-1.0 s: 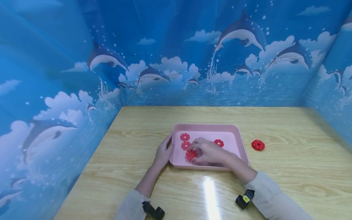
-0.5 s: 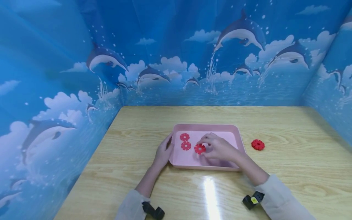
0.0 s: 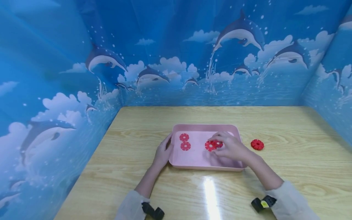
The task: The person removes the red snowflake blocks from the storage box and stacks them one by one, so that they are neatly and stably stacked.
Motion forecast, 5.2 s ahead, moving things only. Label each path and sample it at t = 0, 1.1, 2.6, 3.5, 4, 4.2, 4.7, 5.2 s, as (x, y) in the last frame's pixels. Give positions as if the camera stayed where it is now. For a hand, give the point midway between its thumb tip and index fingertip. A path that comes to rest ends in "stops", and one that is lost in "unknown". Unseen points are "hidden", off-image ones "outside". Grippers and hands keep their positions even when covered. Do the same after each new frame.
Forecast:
red snowflake block: (211, 145) (245, 138) (261, 143) stops
right hand: (211, 147) (245, 141) (261, 143) stops

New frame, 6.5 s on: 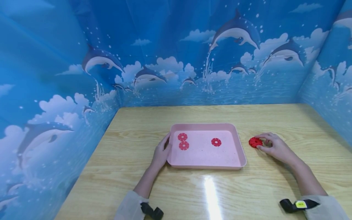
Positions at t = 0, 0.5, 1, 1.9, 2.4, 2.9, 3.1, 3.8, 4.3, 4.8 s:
red snowflake block: (184, 145) (184, 145) (184, 145) (184, 145) (184, 146) (184, 146) (185, 145) (200, 140) (212, 137) (231, 135)
right hand: (257, 141) (244, 137) (205, 140) (184, 147) (183, 148) (183, 148) (184, 148) (199, 142) (212, 140) (231, 137)

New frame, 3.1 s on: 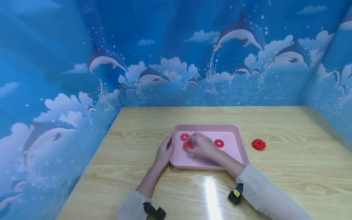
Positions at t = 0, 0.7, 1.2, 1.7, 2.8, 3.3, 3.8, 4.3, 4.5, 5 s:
red snowflake block: (188, 145) (203, 140) (215, 138) (235, 136) (262, 138) (262, 142) (260, 143) stops
right hand: (187, 148) (202, 143) (215, 141) (235, 138) (261, 140) (262, 143) (261, 144) stops

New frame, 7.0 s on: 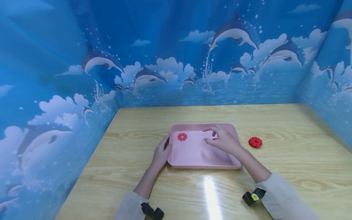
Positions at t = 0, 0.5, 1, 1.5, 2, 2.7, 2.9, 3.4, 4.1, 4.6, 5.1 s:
red snowflake block: (182, 137) (182, 137) (182, 137) (182, 137) (182, 137) (189, 135) (194, 134) (212, 133) (243, 132) (257, 134) (261, 137)
right hand: (204, 136) (182, 137) (182, 138) (181, 138) (182, 139) (188, 136) (194, 135) (213, 135) (245, 134) (259, 136) (262, 139)

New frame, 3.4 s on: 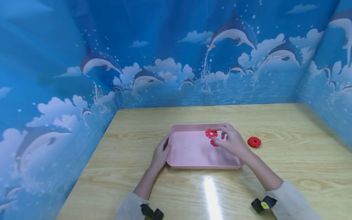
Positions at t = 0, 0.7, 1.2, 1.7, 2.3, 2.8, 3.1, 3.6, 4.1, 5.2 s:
red snowflake block: (211, 133) (242, 132) (256, 133) (260, 137) (258, 139) (256, 140) stops
right hand: (212, 135) (244, 134) (258, 136) (261, 139) (259, 140) stops

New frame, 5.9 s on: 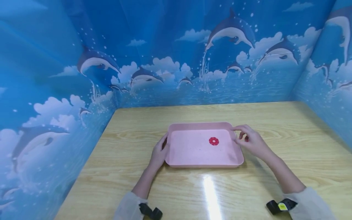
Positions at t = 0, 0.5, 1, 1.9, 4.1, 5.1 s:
red snowflake block: (214, 141) (214, 141) (214, 141) (214, 141) (245, 134) (255, 138)
right hand: (232, 135) (215, 138) (214, 141) (214, 142) (246, 136) (257, 139)

